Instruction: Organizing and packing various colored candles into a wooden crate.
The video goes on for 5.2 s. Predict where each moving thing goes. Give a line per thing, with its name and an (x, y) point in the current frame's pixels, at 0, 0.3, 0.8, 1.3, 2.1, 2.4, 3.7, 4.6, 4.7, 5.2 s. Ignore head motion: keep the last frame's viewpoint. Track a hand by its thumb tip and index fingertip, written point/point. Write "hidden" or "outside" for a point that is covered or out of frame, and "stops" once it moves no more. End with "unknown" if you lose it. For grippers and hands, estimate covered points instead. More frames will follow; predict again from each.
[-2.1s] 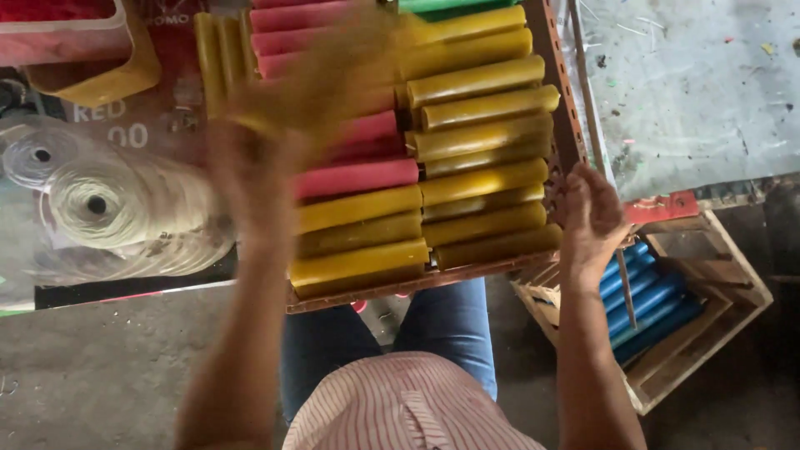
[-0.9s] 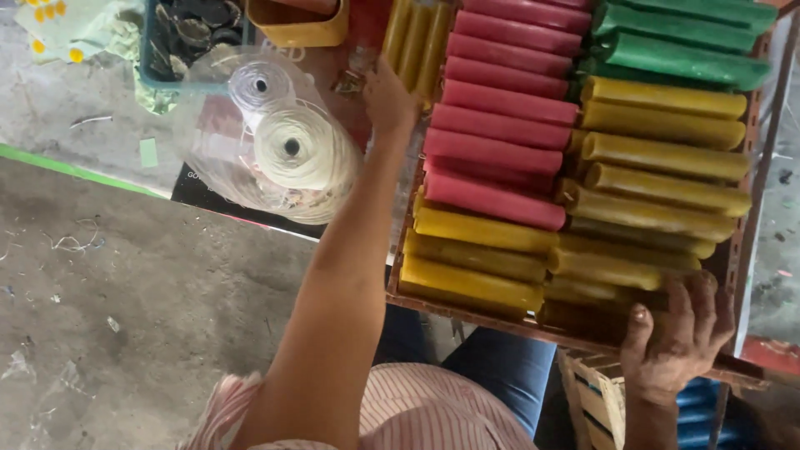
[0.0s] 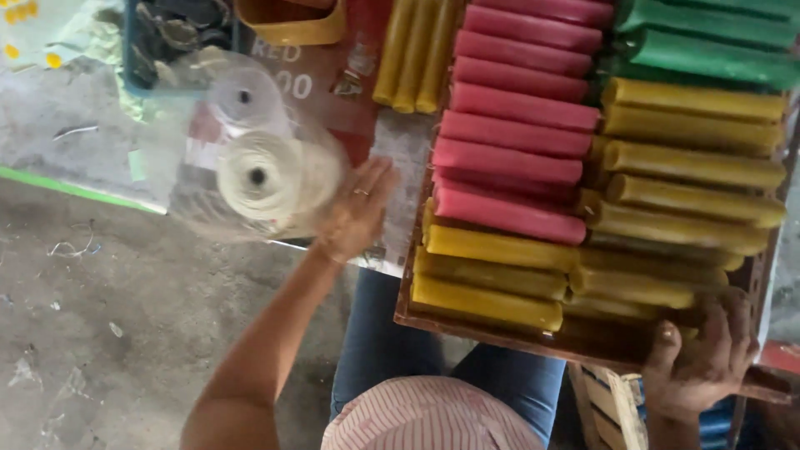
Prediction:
pair of yellow candles: (404, 54) (404, 54) (405, 34) (397, 42) (688, 244) (689, 268) (668, 271) stops
pink candle: (510, 216) (510, 216) (510, 216) (510, 216) (510, 216) (510, 216) (510, 216) (501, 188) (507, 189) outside
left hand: (372, 198)/(397, 172) (366, 125)/(358, 93) (409, 92)/(380, 30) (400, 95)/(366, 36) (619, 275)/(703, 212) (650, 267)/(693, 234) (489, 220)/(500, 184) (454, 191)/(452, 154) (461, 183)/(462, 150) outside
right hand: (670, 328)/(710, 300) (665, 325)/(703, 300) (666, 318)/(704, 300) (669, 316)/(707, 301) (698, 334)/(759, 315) (715, 344)/(774, 323) (774, 272)/outside (760, 269)/(745, 253) (761, 274)/(757, 255) (754, 310)/(768, 285)

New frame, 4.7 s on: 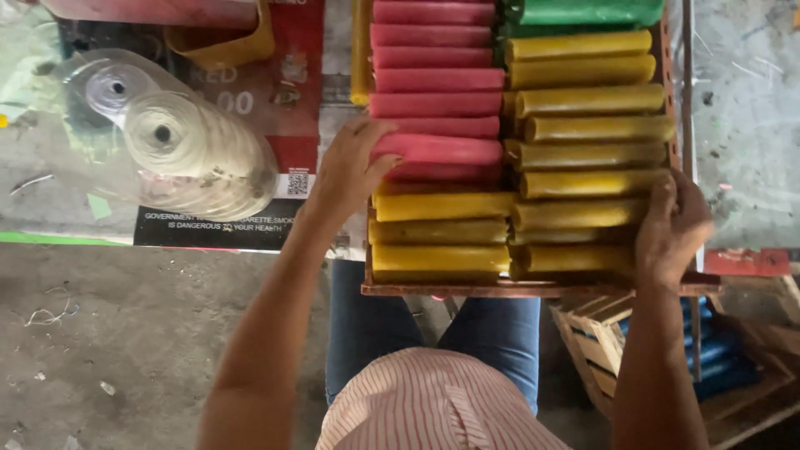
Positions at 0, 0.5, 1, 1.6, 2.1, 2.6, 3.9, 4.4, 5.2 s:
pink candle: (438, 150) outside hidden hidden hidden hidden hidden hidden hidden
pair of pink candles: hidden (443, 114) (443, 114) (439, 121) (416, 19) outside hidden hidden hidden
left hand: (399, 155)/(394, 126) outside (447, 14)/outside (418, 158)/(410, 124) (370, 40)/(367, 15) outside (449, 75)/(449, 59) (415, 168)/(410, 145) (411, 133)/(394, 95)
right hand: (672, 182)/(668, 168) (667, 210)/(678, 189) (676, 202)/(680, 190) (662, 218)/(671, 198) (658, 214)/(669, 199) (665, 214)/(668, 203) (713, 34)/(707, 55) (534, 242)/(538, 220) (536, 233)/(547, 213)

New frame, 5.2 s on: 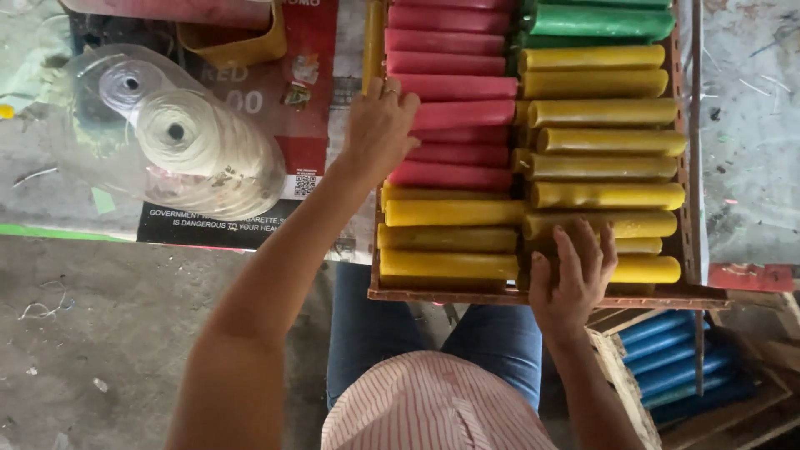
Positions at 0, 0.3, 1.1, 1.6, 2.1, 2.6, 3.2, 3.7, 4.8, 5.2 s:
pink candle: (452, 115) (453, 115) (465, 28) hidden hidden hidden hidden hidden hidden hidden
yellow candle: (455, 212) (455, 212) (455, 212) (461, 210) (514, 214) (588, 254) (609, 254) stops
pair of yellow candles: (450, 252) (450, 252) (450, 252) (450, 252) (450, 252) (450, 252) (460, 249) (556, 130) (619, 73) (619, 73)
left hand: (420, 144)/(405, 105) (392, 114)/(400, 99) (462, 163)/(465, 114) (452, 231)/(443, 198) (507, 241)/(494, 210) (578, 260)/(580, 242) (431, 283)/(469, 218) (494, 187)/(546, 85) (491, 126)/(494, 112) (466, 213)/(433, 191)
right hand: (544, 252)/(556, 232) (545, 253)/(556, 234) (543, 254)/(562, 229) (542, 253)/(561, 230) (559, 299)/(584, 271) (641, 271)/(659, 240) (645, 270)/(658, 251) (721, 259)/(729, 239) (726, 254)/(723, 231) (726, 254)/(720, 230)

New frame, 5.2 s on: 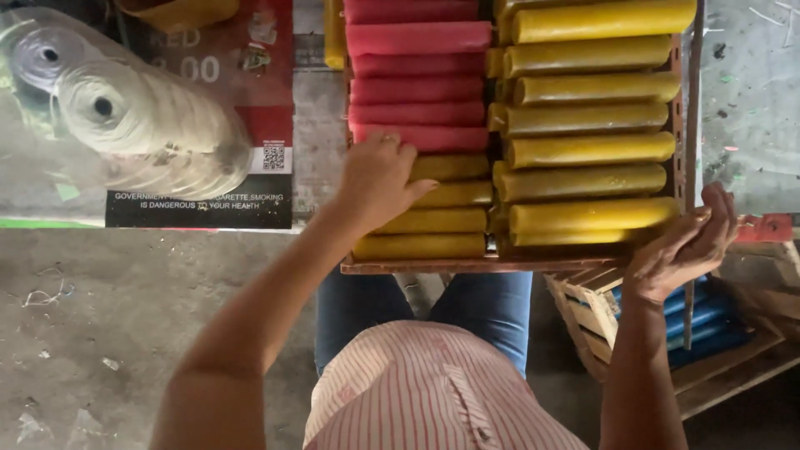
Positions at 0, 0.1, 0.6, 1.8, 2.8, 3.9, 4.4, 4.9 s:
pair of yellow candles: (438, 180) (436, 182) (433, 194) (606, 88) (598, 83) (589, 81) stops
left hand: (439, 182)/(404, 159) (447, 178)/(404, 159) (426, 219)/(417, 167) (558, 108)/(578, 49) (518, 63)/(487, 40) (339, 155)/(334, 123) (421, 230)/(396, 216) (427, 251)/(390, 231)
right hand: (712, 213)/(708, 186) (712, 212)/(708, 186) (712, 216)/(706, 189) (709, 215)/(708, 189) (713, 26)/(648, 23) (737, 138)/(712, 128) (611, 231)/(614, 209) (659, 246)/(657, 227)

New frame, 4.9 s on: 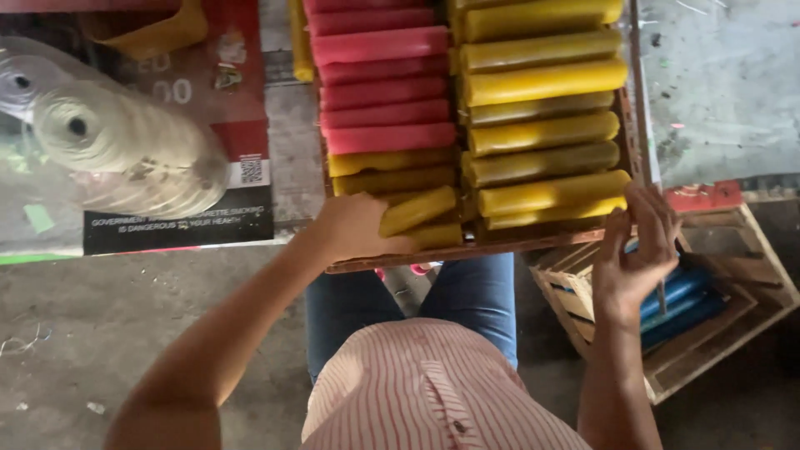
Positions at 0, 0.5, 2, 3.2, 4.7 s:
pair of yellow candles: (402, 216) (403, 225) (558, 123) (554, 129) (554, 129)
pink candle: (390, 139) (390, 139) (390, 139) (382, 104) (386, 47)
left hand: (415, 241)/(378, 228) (378, 244)/(384, 221) (515, 136)/(524, 102) (354, 129)/(330, 111) (294, 70)/(299, 76)
right hand: (628, 208)/(624, 191) (630, 200)/(632, 182) (650, 186)/(655, 164) (598, 185)/(607, 161) (596, 192)/(607, 165)

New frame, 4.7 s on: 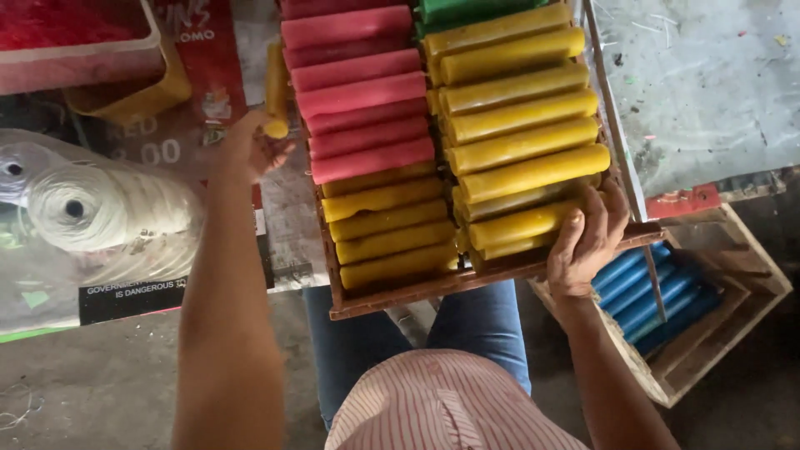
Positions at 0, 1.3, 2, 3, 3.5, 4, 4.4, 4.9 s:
yellow candle: (276, 90) (519, 62) (514, 55) stops
bunch of yellow candles: (385, 209) (385, 209) (385, 209) (394, 208) (388, 217) (409, 207) (557, 180) (560, 85)
left hand: (274, 119)/(280, 123) (452, 49)/(420, 24) (389, 90)/(380, 57) (372, 232)/(360, 205) (363, 252)/(354, 216) (377, 266)/(367, 212) (519, 214)/(502, 180) (519, 109)/(500, 90)
right hand: (577, 214)/(584, 186) outside/(555, 5) (669, 40)/(647, 12) (637, 175)/(620, 164) (643, 178)/(620, 169) (644, 179)/(628, 165) (659, 182)/(635, 158) (662, 183)/(634, 163)

